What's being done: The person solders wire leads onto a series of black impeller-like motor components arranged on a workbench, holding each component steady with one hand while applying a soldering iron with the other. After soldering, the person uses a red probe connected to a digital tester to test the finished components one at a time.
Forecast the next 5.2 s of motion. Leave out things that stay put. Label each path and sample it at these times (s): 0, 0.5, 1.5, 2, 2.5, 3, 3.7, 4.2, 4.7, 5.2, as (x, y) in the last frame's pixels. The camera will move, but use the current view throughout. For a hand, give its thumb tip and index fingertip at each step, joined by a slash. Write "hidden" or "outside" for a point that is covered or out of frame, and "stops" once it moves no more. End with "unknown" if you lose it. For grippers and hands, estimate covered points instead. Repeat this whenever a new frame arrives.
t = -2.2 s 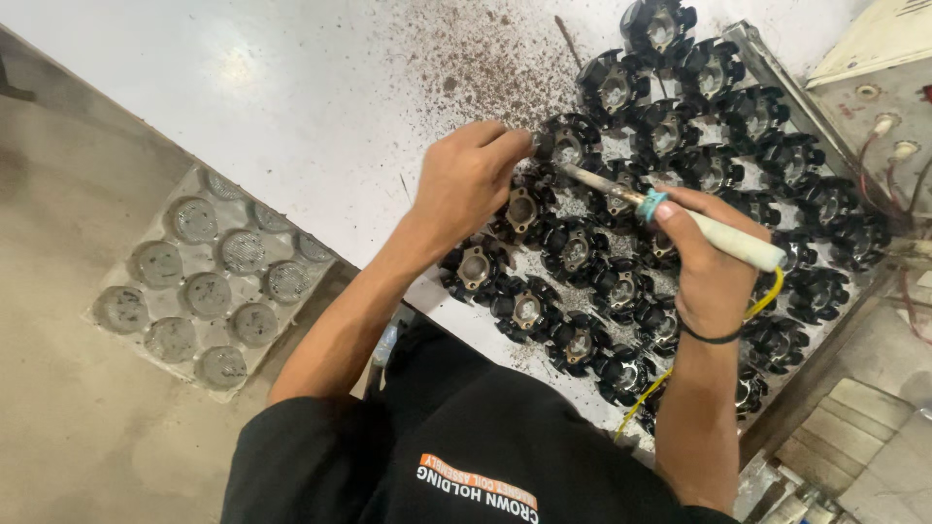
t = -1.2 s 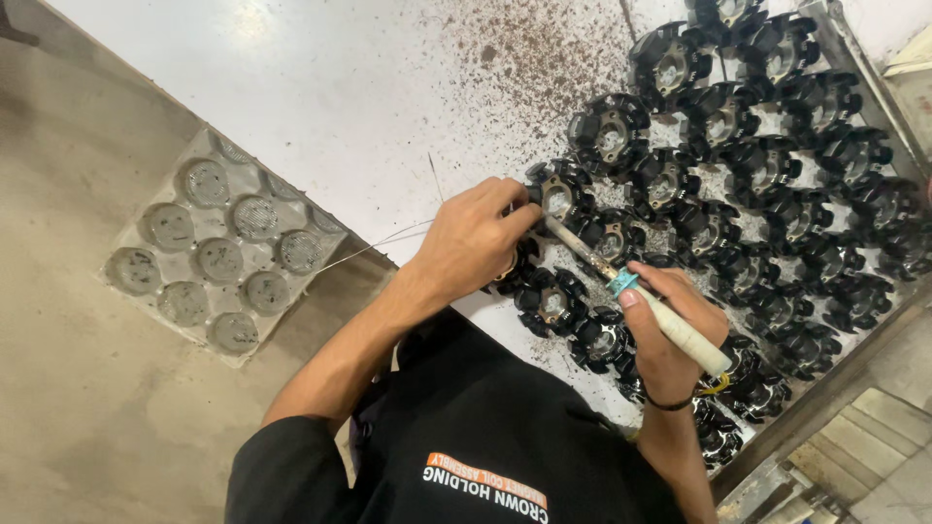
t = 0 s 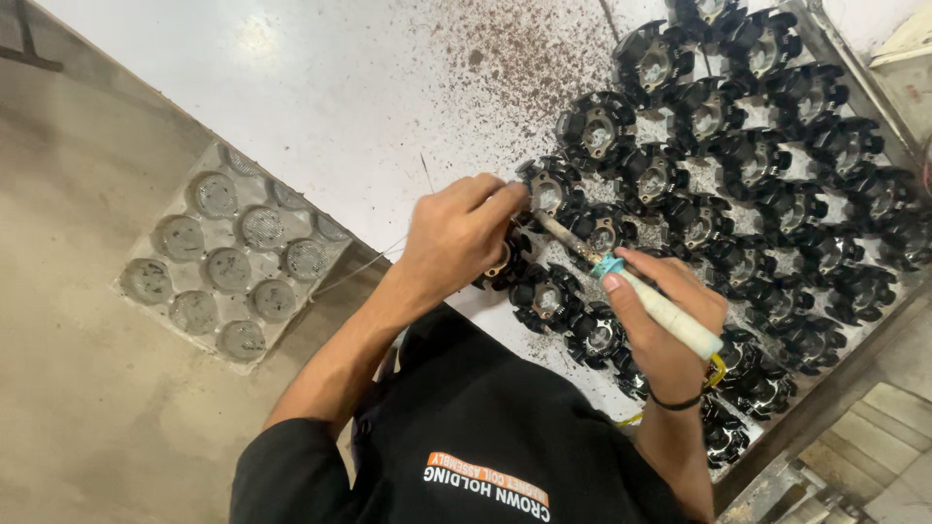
soldering iron with teal collar and yellow cord: (619, 274) (678, 258) (575, 341) (577, 339) (572, 339) (569, 340) (627, 368) (720, 501) outside (779, 514)
thin silver solder wire: (389, 252) (408, 222) (479, 266) (482, 270) (487, 269) (361, 289) (503, 292) (577, 410) (644, 517) (644, 474)
left hand: (508, 208)/(519, 195) (526, 175)/(547, 158) (459, 282)/(470, 261) (473, 285)/(479, 268) (477, 285)/(484, 267) (474, 274)/(473, 251) (491, 305)/(495, 288) outside (637, 507)/(646, 512) (642, 466)/(646, 470)
right hand: (617, 277)/(629, 252) (678, 269)/(693, 243) (574, 346)/(583, 320) (574, 344)/(581, 316) (568, 345)/(576, 316) (562, 344)/(572, 315) (622, 370)/(637, 342) (716, 506)/(736, 499) outside outside

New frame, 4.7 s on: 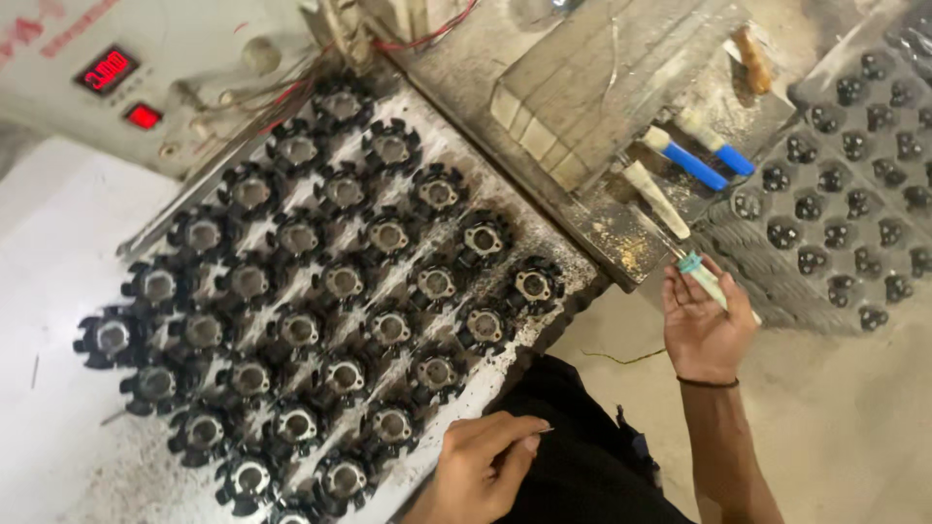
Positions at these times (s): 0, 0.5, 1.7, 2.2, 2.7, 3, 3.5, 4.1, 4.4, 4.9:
soldering iron with teal collar and yellow cord: (695, 269) (637, 199) hidden hidden hidden hidden hidden hidden hidden hidden
soldering iron with cream taped handle and green cord: (645, 188) (645, 188) (382, 356) (357, 445) (349, 472) (349, 463) (346, 463) (351, 451) (348, 459) (314, 410)
thin silver solder wire: (545, 429) (522, 398) (407, 388) outside outside outside outside outside outside outside
left hand: (530, 438)/(539, 427) (511, 402)/(518, 396) (397, 400)/(409, 385) outside outside outside outside outside outside outside
right hand: (732, 276)/(703, 255) (650, 224)/(655, 214) (456, 432)/(434, 369) (373, 434)/(358, 429) (367, 464)/(350, 457) (367, 453)/(349, 449) (365, 451)/(347, 448) (373, 443)/(353, 437) (370, 449)/(351, 445) (331, 395)/(314, 394)

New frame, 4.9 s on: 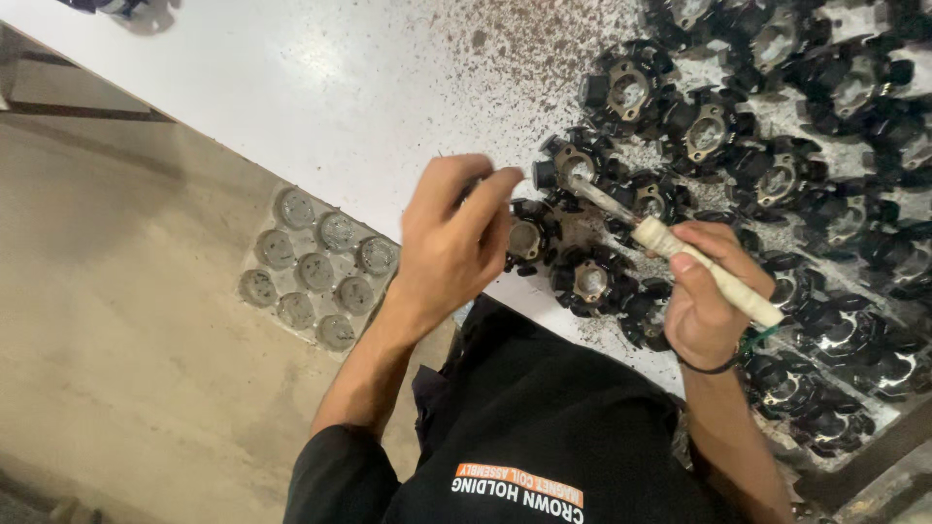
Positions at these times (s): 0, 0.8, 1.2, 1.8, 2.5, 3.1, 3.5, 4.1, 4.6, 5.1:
soldering iron with cream taped handle and green cord: (664, 243) (652, 242) (658, 238) (651, 239) (711, 170) (703, 165) (705, 165) (709, 161) (709, 158) (806, 133)
thin silver solder wire: (524, 176) (419, 255) (433, 252) (425, 258) (436, 183) (422, 216) (440, 193) (616, 75) (613, 79) (530, 113)
left hand: (496, 206)/(510, 182) (535, 198)/(548, 180) (539, 191)/(552, 172) (542, 187)/(548, 175) (577, 86)/(612, 57) (579, 103)/(600, 91) (586, 101)/(595, 93) (586, 95)/(603, 78) (588, 94)/(598, 84) (602, 84)/(631, 65)
right hand: (688, 260)/(683, 236) (666, 255)/(666, 235) (669, 255)/(668, 235) (667, 256)/(668, 237) (729, 180)/(728, 163) (717, 175)/(719, 155) (726, 175)/(730, 153) (722, 173)/(725, 152) (722, 168)/(724, 147) (824, 144)/(824, 121)

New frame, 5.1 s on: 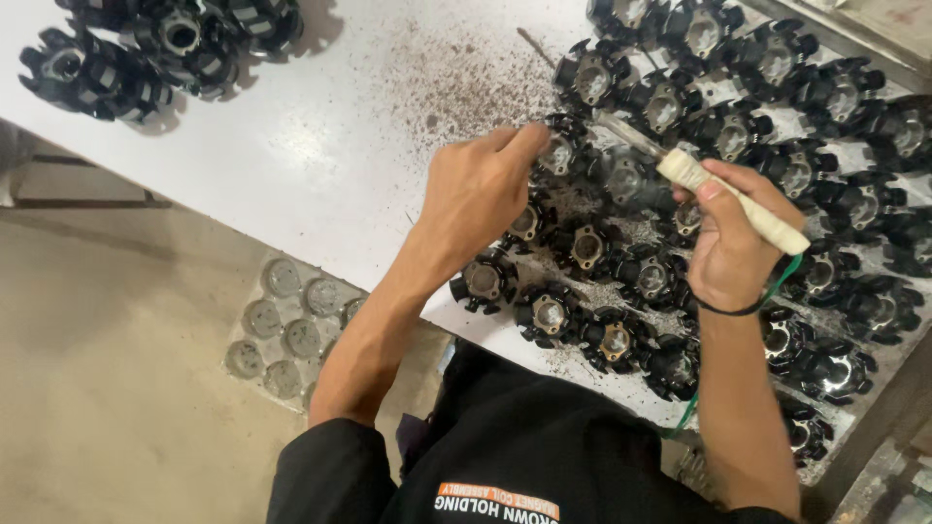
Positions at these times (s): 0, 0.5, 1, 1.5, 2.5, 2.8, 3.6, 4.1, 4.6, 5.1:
soldering iron with cream taped handle and green cord: (695, 178) (661, 141) (661, 136) (674, 124) (757, 95) (704, 50) (696, 56) (705, 52) stops
thin silver solder wire: (479, 178) (418, 207) hidden hidden hidden hidden hidden hidden hidden hidden
left hand: (525, 152)/(543, 136) (546, 83)/(568, 71) (559, 88)/(565, 81) (558, 83)/(560, 85) (571, 53)/(571, 62) unknown
right hand: (709, 185)/(706, 167) (673, 144)/(675, 130) (667, 141)/(668, 122) (681, 132)/(678, 115) (770, 101)/(767, 84) (718, 51)/(717, 36) (705, 57)/(704, 41) stops

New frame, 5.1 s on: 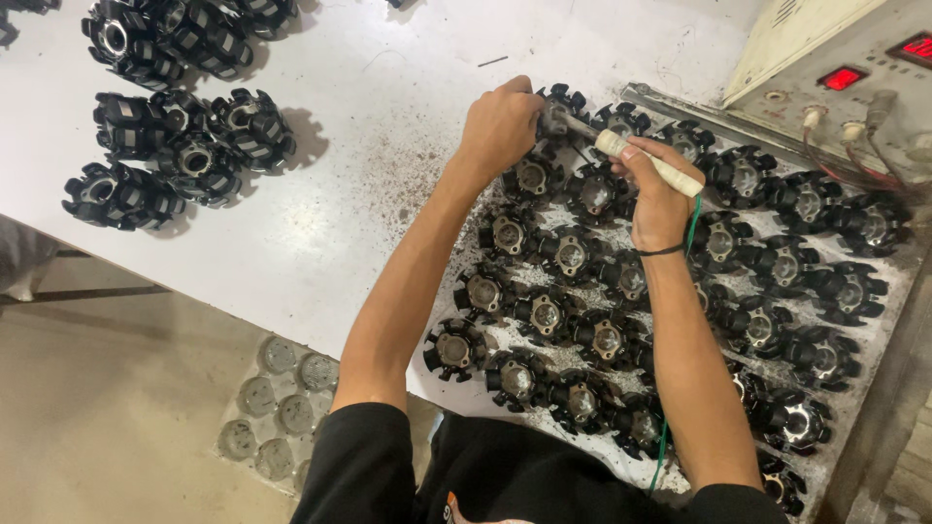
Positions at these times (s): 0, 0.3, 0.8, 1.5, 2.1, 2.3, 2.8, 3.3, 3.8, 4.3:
soldering iron with cream taped handle and green cord: (622, 150) (619, 149) (682, 176) (675, 178) (681, 175) (683, 175) (685, 178) (659, 241) stops
left hand: (532, 109)/(542, 109) (529, 113)/(536, 115) outside (591, 125)/(598, 126) (590, 126)/(594, 130) (593, 126)/(599, 132) (595, 125)/(596, 124) (566, 186)/(575, 184) stops
right hand: (628, 152)/(626, 141) (635, 151)/(632, 138) (692, 178)/(692, 167) (683, 180)/(682, 169) (690, 180)/(693, 168) (690, 181)/(691, 169) (703, 178)/(704, 165) (665, 247)/(666, 234) stops

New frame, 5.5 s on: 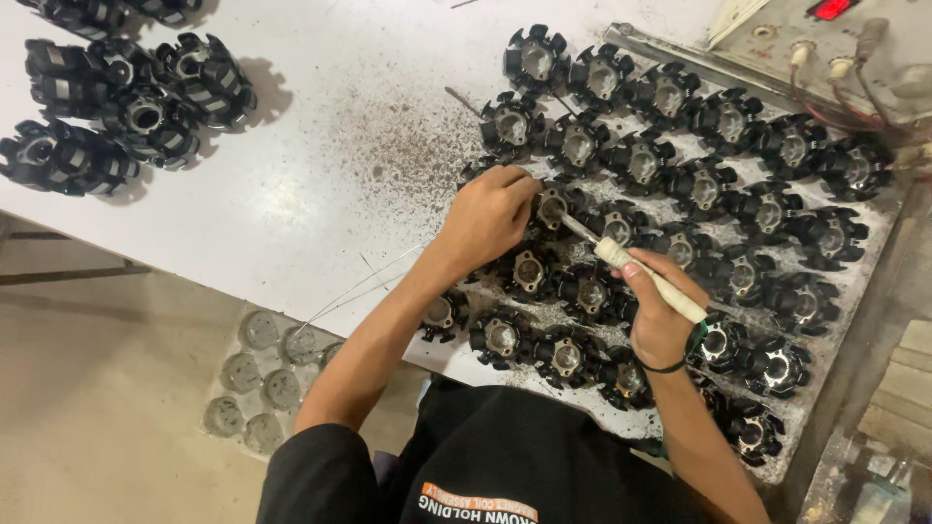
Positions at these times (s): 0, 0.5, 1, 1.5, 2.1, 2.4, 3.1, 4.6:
soldering iron with cream taped handle and green cord: (622, 261) (615, 257) (613, 262) (615, 262) (611, 320) (593, 328) (587, 333) (587, 395)
thin silver solder wire: (376, 277) (382, 275) (380, 279) (378, 282) (374, 305) (376, 317) (379, 329) (485, 321)
left hand: (528, 201)/(533, 195) (533, 210)/(533, 205) (523, 209)/(534, 207) (523, 209)/(533, 207) (506, 275)/(512, 265) (494, 285)/(507, 271) (500, 288)/(511, 272) (468, 341)/(481, 319)
right hand: (629, 268)/(630, 256) (625, 263)/(623, 249) (620, 272)/(622, 259) (627, 272)/(629, 258) (625, 330)/(624, 313) (603, 338)/(604, 323) (595, 343)/(597, 328) (594, 404)/(598, 386)

